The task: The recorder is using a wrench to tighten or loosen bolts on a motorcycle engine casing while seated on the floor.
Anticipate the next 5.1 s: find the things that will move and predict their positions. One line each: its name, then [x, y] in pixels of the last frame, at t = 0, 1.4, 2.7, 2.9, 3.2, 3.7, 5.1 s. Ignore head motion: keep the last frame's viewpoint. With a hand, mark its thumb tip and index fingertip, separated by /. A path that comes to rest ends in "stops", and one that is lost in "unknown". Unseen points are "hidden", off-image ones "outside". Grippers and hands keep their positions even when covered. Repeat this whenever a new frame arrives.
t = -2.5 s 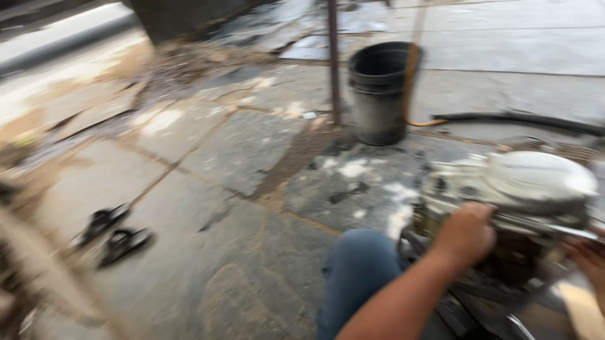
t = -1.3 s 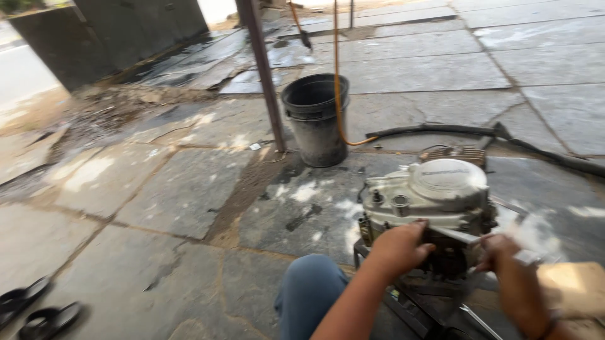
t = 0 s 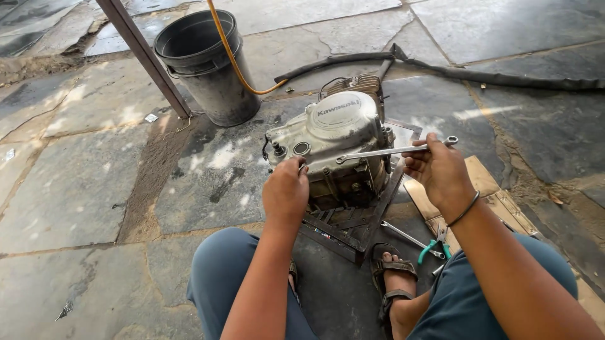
long silver ring wrench: [397, 150] [372, 163] [383, 178] [309, 213] [306, 208] [353, 193] [372, 182]
left hand: [305, 168]/[301, 160] [315, 172]/[311, 163] [329, 203]/[328, 157] [316, 199]/[319, 161] [308, 195]/[301, 165] [309, 180]/[304, 167] [323, 195]/[320, 167]
right hand: [433, 136]/[416, 144] [409, 153]/[392, 160] [400, 175]/[390, 185] [304, 234]/[303, 229] [284, 243]/[297, 237] [361, 189]/[356, 196] [370, 185]/[367, 189]

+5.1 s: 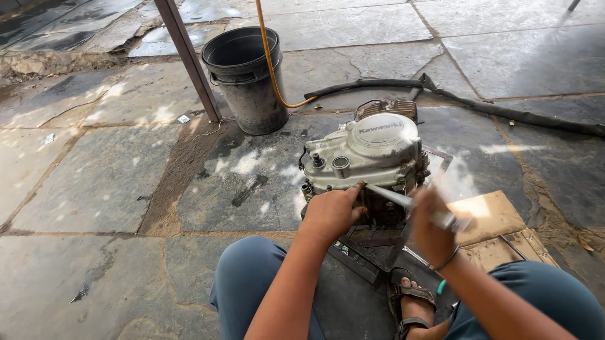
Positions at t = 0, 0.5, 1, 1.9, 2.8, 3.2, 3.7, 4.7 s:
long silver ring wrench: [410, 203] [374, 229] [422, 180] [414, 181] [402, 223] [420, 181] [413, 179] [407, 195]
left hand: [360, 210]/[358, 183] [361, 198]/[358, 185] [370, 190]/[364, 182] [361, 194]/[356, 186] [365, 225]/[370, 211] [338, 194]/[335, 189] [350, 203]/[353, 188] [362, 190]/[360, 185]
right hand: [409, 205]/[405, 209] [367, 254]/[372, 253] [451, 171]/[437, 176] [440, 171]/[425, 177] [398, 207]/[395, 211] [455, 163]/[441, 173] [443, 163]/[428, 174] [427, 189]/[407, 199]

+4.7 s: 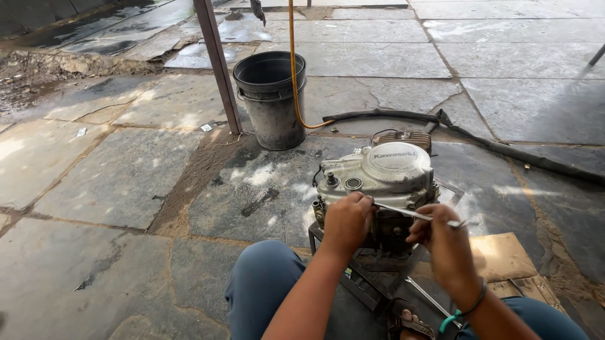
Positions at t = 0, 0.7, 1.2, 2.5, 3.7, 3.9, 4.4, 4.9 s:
long silver ring wrench: [416, 215] [427, 200] [426, 204] [365, 249] [425, 208] [436, 205] [395, 249] [400, 225]
right hand: [435, 210]/[415, 219] [457, 191]/[441, 196] [450, 196]/[440, 201] [345, 278]/[356, 269] [382, 230]/[387, 222] [393, 224]/[400, 206] [398, 263]/[410, 263] [406, 230]/[394, 234]

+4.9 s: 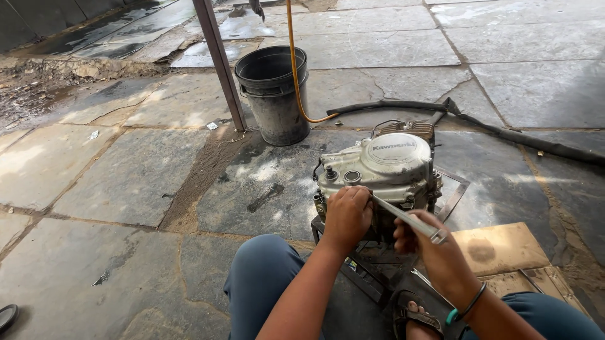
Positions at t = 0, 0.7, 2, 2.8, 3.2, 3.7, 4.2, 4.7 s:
long silver ring wrench: [403, 216] [424, 194] [432, 190] [426, 193] [420, 211] [403, 220] [430, 197] [388, 234]
left hand: [370, 203]/[369, 194] [378, 207]/[373, 201] [377, 210]/[383, 205] [375, 205]/[373, 202] [376, 206]/[372, 202] [375, 202]/[374, 195] [378, 204]/[376, 199] [365, 205]/[372, 202]
right hand: [409, 222]/[396, 225] [437, 185]/[427, 189] [443, 181]/[439, 187] [441, 187]/[431, 192] [427, 211]/[418, 215] [401, 226]/[395, 234] [445, 190]/[435, 194] [377, 238]/[375, 238]

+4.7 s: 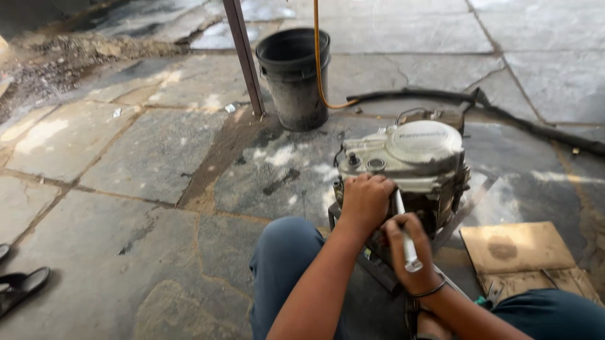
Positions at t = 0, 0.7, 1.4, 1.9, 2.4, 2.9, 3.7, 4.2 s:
long silver ring wrench: [404, 223] [454, 190] [412, 219] [400, 235] [442, 213] [451, 198] [414, 221] [454, 195]
left hand: [383, 192]/[390, 189] [396, 180]/[387, 174] [383, 191]/[390, 186] [383, 197]/[385, 195] [387, 195]/[390, 192] [394, 195]/[389, 192] [394, 188]/[392, 180] [396, 194]/[393, 188]
right hand: [392, 226]/[390, 225] [468, 184]/[453, 184] [400, 221]/[399, 231] [385, 245]/[387, 257] [460, 201]/[435, 209] [462, 191]/[445, 196] [399, 239]/[406, 239] [474, 181]/[468, 192]

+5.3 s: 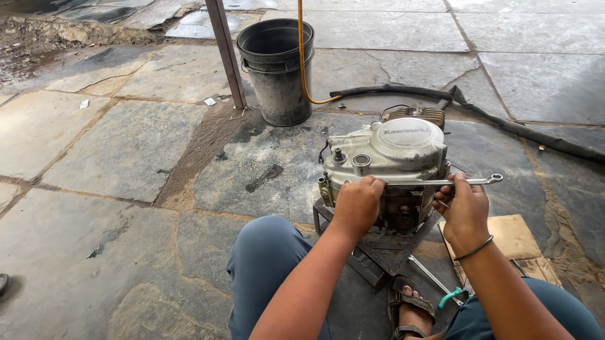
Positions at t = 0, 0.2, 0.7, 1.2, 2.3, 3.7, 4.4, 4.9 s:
long silver ring wrench: [439, 182] [426, 206] [399, 214] [436, 184] [433, 182] [360, 224] [431, 176] [424, 200]
left hand: [375, 192]/[380, 186] [379, 192]/[379, 186] [378, 186]/[377, 179] [380, 190]/[382, 183] [374, 191]/[378, 183] [371, 188]/[375, 183] [369, 184]/[370, 177] [361, 195]/[372, 182]
right hand: [461, 175]/[452, 180] [418, 207]/[412, 210] [397, 233]/[393, 235] [476, 177]/[461, 181] [478, 172]/[459, 175] [326, 266]/[339, 266] [471, 167]/[454, 174] [450, 196]/[437, 205]

